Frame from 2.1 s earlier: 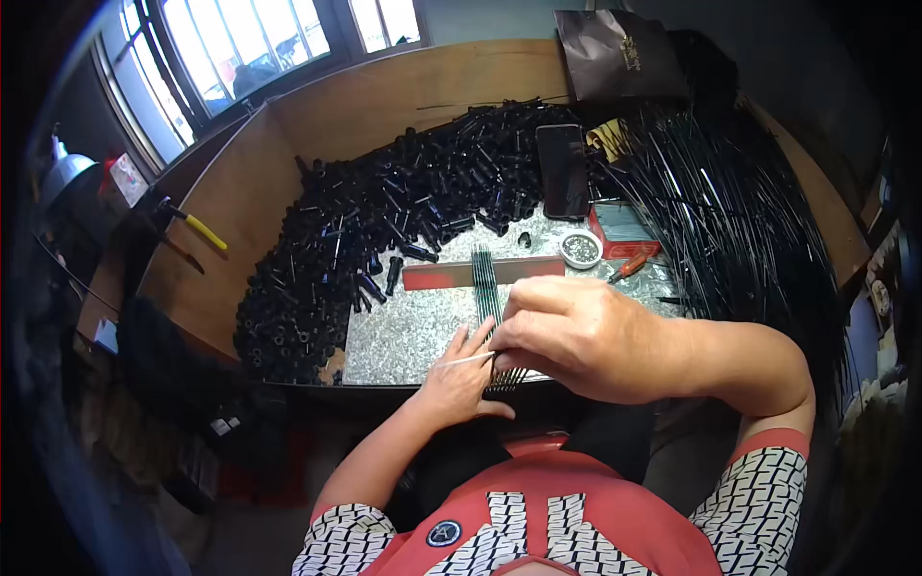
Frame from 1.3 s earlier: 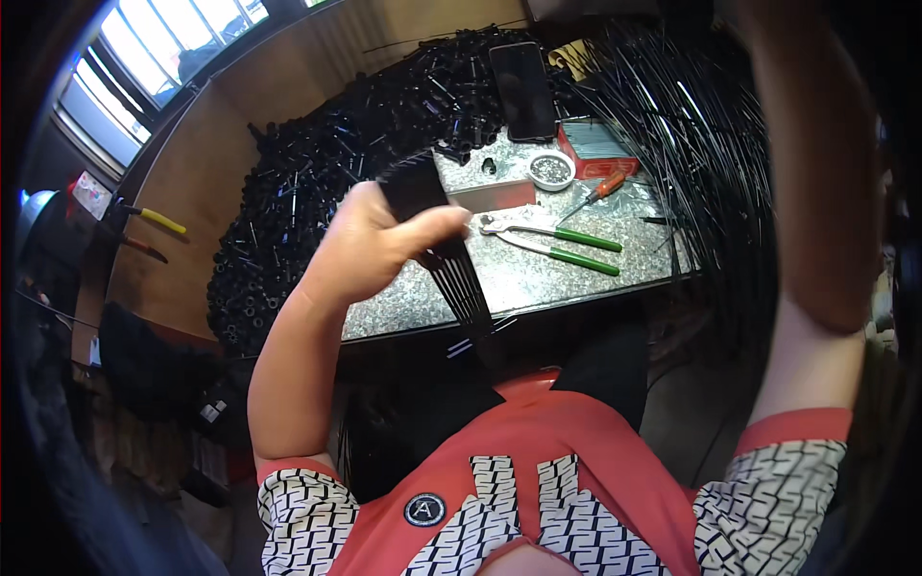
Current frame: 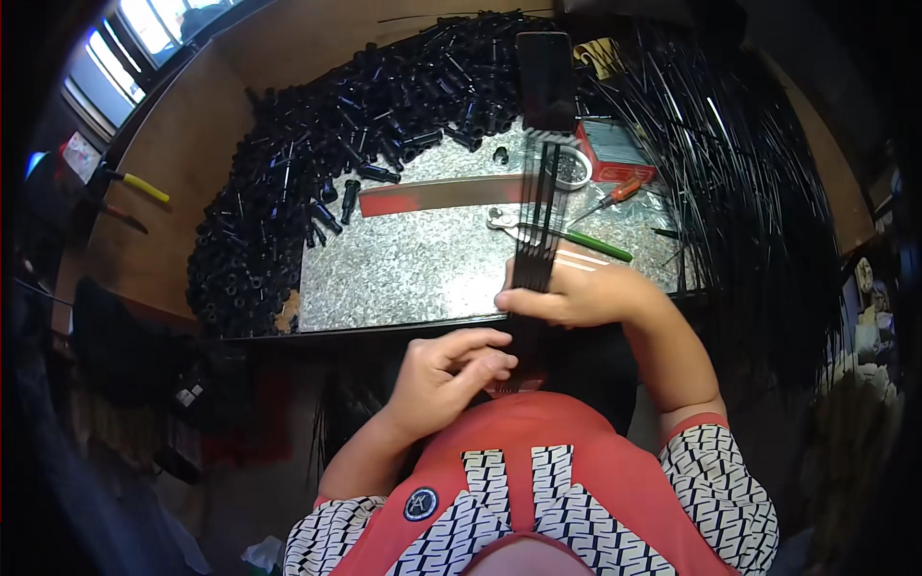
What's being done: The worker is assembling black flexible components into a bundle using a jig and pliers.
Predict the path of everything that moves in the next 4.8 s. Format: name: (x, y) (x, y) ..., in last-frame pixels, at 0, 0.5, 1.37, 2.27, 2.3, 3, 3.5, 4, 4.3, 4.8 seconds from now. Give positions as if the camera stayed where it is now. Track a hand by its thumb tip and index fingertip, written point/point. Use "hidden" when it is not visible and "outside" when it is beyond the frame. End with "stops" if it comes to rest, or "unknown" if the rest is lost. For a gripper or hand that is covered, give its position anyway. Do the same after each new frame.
bundle of black umbrella ribs: (533, 274) (521, 286) (520, 304) (513, 308) (512, 308) (503, 314) (499, 313) (498, 314) (499, 316) (498, 308)
small black plastic hub with wire: hidden hidden hidden (398, 174) (409, 181) (460, 225) (467, 233) (470, 236) stops
left hand: (492, 357)/(505, 338) (519, 244)/(478, 137) (421, 180)/(399, 157) (407, 178)/(403, 161) (418, 186)/(416, 165) (454, 221)/(456, 198) (458, 229)/(466, 206) (458, 237)/(470, 219) (470, 264)/(472, 231) (471, 264)/(483, 241)
right hand: (500, 304)/(547, 303) (490, 340)/(505, 328) (502, 285)/(502, 295) (498, 281)/(496, 298) (499, 280)/(496, 297) (491, 278)/(487, 294) (485, 278)/(480, 296) (483, 280)/(479, 293) (481, 281)/(482, 292) (483, 292)/(484, 294)

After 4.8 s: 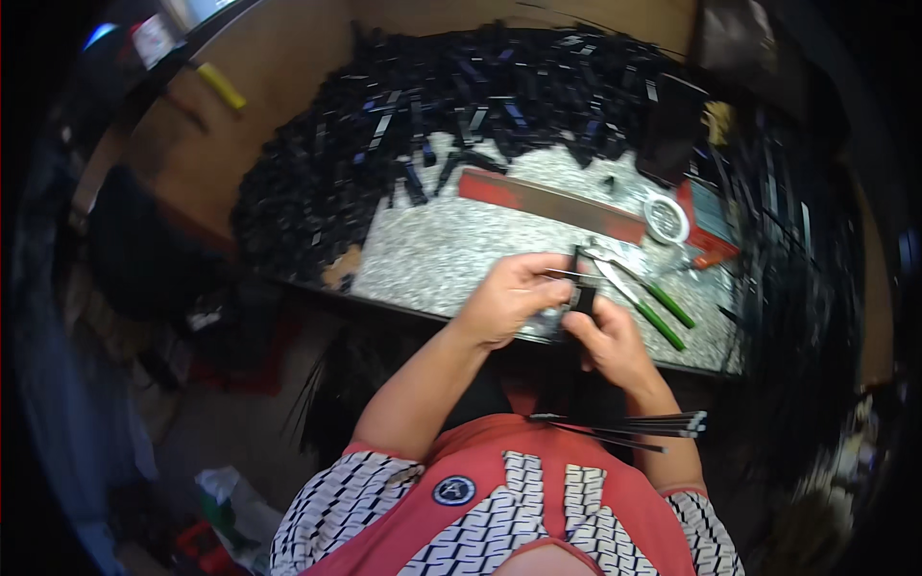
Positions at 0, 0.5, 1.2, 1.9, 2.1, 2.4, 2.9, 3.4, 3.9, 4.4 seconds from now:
bundle of black umbrella ribs: (575, 338) (566, 342) (561, 370) (562, 348) (564, 344) (567, 348) (566, 353) (574, 357) (576, 354) (569, 358)
black plastic runner sleeve: hidden hidden hidden hidden (579, 150) (573, 147) (609, 216) (610, 248) (610, 251) (598, 254)
left hand: (569, 288)/(583, 269) (563, 292)/(578, 279) (540, 280)/(572, 276) (554, 276)/(583, 282) (561, 272)/(593, 269) (569, 275)/(599, 268) (577, 276)/(604, 267) (587, 285)/(615, 300) (590, 287)/(615, 298) (572, 280)/(602, 280)
right hand: (564, 317)/(561, 318) (563, 323)/(558, 322) (563, 313)/(554, 334) (598, 329)/(609, 334) (634, 189)/(640, 190) (573, 159)/(584, 143) (621, 218)/(612, 174) (607, 248)/(608, 213) (601, 256)/(604, 214) (587, 303)/(596, 265)

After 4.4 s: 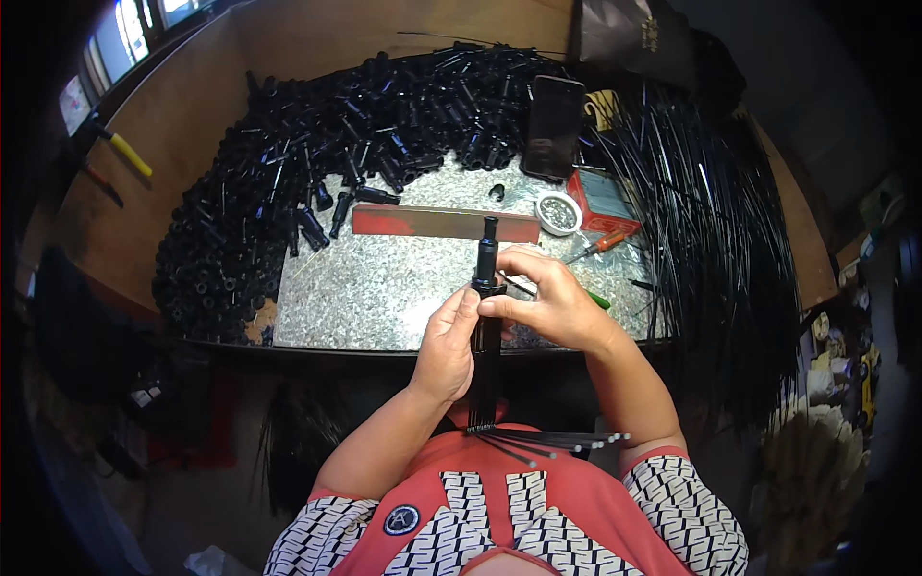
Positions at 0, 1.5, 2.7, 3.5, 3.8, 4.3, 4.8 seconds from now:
bundle of black umbrella ribs: (484, 363) (468, 342) (446, 342) (360, 307) (361, 310) (349, 319) (340, 311)
black plastic runner sleeve: (487, 259) (449, 258) (422, 264) (365, 256) (362, 267) (355, 291) (331, 284)
left hand: (469, 289)/(500, 283) (441, 296)/(471, 277) (425, 294)/(456, 269) (381, 295)/(366, 268) (391, 300)/(372, 278) (377, 328)/(368, 289) (388, 305)/(348, 273)
right hand: (488, 308)/(490, 270) (468, 309)/(470, 336) (448, 314)/(465, 328) (392, 313)/(421, 316) (389, 324)/(422, 324) (390, 337)/(410, 341) (371, 321)/(394, 318)

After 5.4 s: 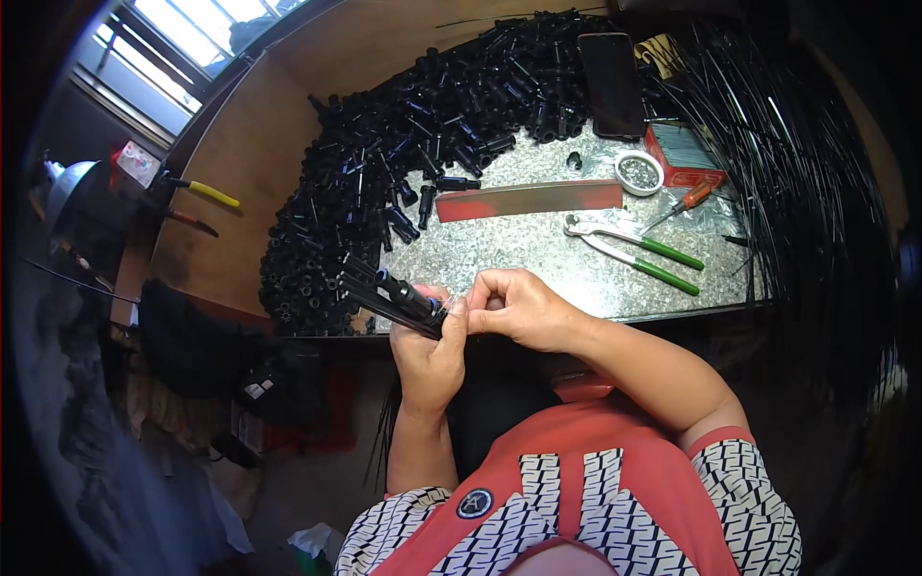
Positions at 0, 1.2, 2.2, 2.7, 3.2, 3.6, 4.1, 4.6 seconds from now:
bundle of black umbrella ribs: (406, 312) (434, 313) (468, 321) (467, 318) (469, 309) (472, 308) (470, 315) (452, 315)
black plastic runner sleeve: (406, 295) (433, 305) (472, 316) (477, 314) (479, 302) (481, 302) (476, 309) (460, 309)
green-handled pincer pliers: (631, 251) (611, 231) (580, 349) (582, 368) (580, 354) (584, 325) (580, 340) (588, 336)
left hand: (457, 301)/(442, 294) (488, 302)/(479, 304) (512, 378)/(518, 306) (526, 365)/(521, 319) (509, 358)/(520, 310) (536, 353)/(521, 296) (532, 364)/(512, 290) (499, 371)/(508, 298)
right hand: (458, 321)/(475, 317) (639, 270)/(659, 269) (616, 373)/(631, 363) (614, 384)/(612, 406) (620, 364)/(625, 384) (623, 349)/(614, 295) (612, 369)/(624, 350) (632, 353)/(635, 322)

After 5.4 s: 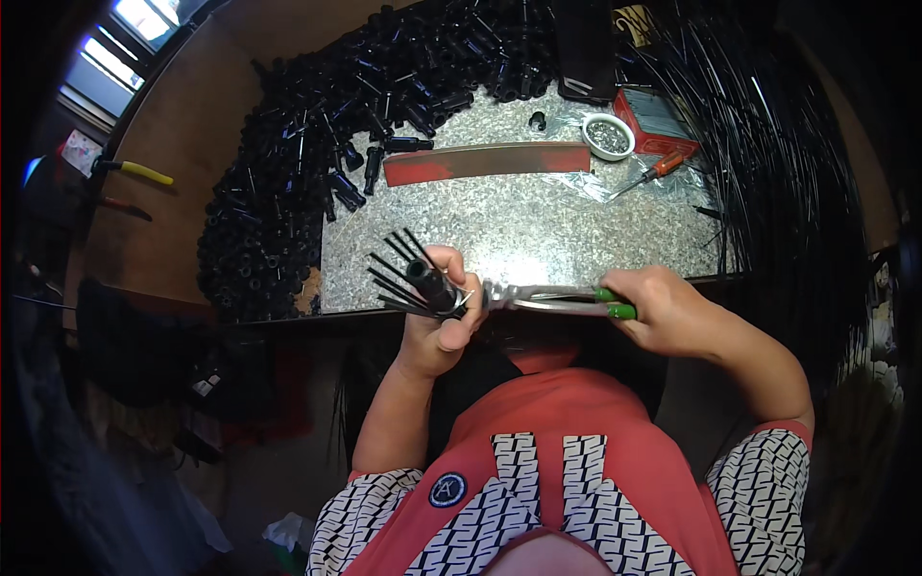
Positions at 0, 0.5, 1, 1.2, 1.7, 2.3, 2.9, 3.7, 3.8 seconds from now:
bundle of black umbrella ribs: (422, 292) (449, 320) (452, 314) (453, 313) (457, 311) (456, 312) (453, 304) (415, 293) (418, 292)
black plastic runner sleeve: (431, 284) (462, 313) (465, 311) (466, 310) (469, 307) (469, 305) (462, 301) (425, 290) (428, 289)
green-handled pincer pliers: (562, 300) (480, 286) (475, 300) (477, 290) (474, 279) (479, 270) (490, 257) (561, 268) (559, 268)
left hand: (463, 337)/(458, 280) (512, 313)/(509, 307) (517, 325)/(519, 311) (522, 312)/(521, 309) (501, 345)/(496, 317) (500, 350)/(496, 311) (506, 341)/(493, 300) (493, 332)/(452, 308) (496, 331)/(454, 308)
right hand: (611, 313)/(615, 301) (521, 319)/(528, 295) (523, 310)/(526, 290) (527, 307)/(529, 289) (523, 305)/(520, 284) (517, 300)/(519, 279) (515, 308)/(519, 298) (621, 244)/(636, 239) (619, 246)/(633, 241)

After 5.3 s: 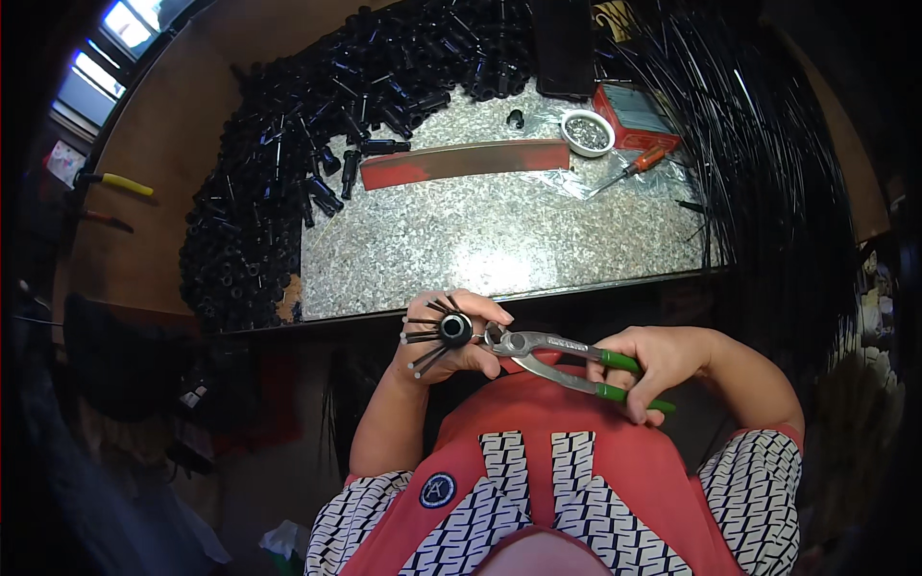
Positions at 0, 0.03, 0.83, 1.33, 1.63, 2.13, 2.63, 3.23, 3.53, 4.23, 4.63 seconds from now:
bundle of black umbrella ribs: (444, 334) (439, 331) (437, 305) (447, 300) (431, 298) (440, 297) (449, 321) (449, 310) (438, 305) (460, 317) (436, 310)
black plastic runner sleeve: (455, 330) (451, 327) (445, 304) (454, 298) (442, 296) (445, 292) (458, 320) (455, 310) (447, 306) (466, 316) (444, 311)
green-handled pincer pliers: (569, 363) (564, 361) (557, 354) (552, 319) (544, 322) (559, 272) (553, 118) (545, 101) (536, 94) (555, 193) (528, 205)
left hand: (493, 378)/(499, 311) (492, 378)/(498, 312) (487, 372)/(494, 303) (504, 358)/(492, 303) (485, 354)/(484, 305) (496, 334)/(480, 272) (518, 346)/(491, 294) (509, 333)/(486, 290) (504, 327)/(477, 281) (525, 345)/(494, 326) (509, 336)/(475, 271)
right hand: (621, 420)/(605, 388) (622, 424)/(602, 388) (603, 386)/(604, 387) (605, 337)/(572, 302) (581, 344)/(558, 318) (590, 284)/(594, 271) (592, 133)/(593, 136) (583, 124)/(581, 118) (543, 147)/(547, 146) (499, 259)/(500, 242) (482, 263)/(475, 260)

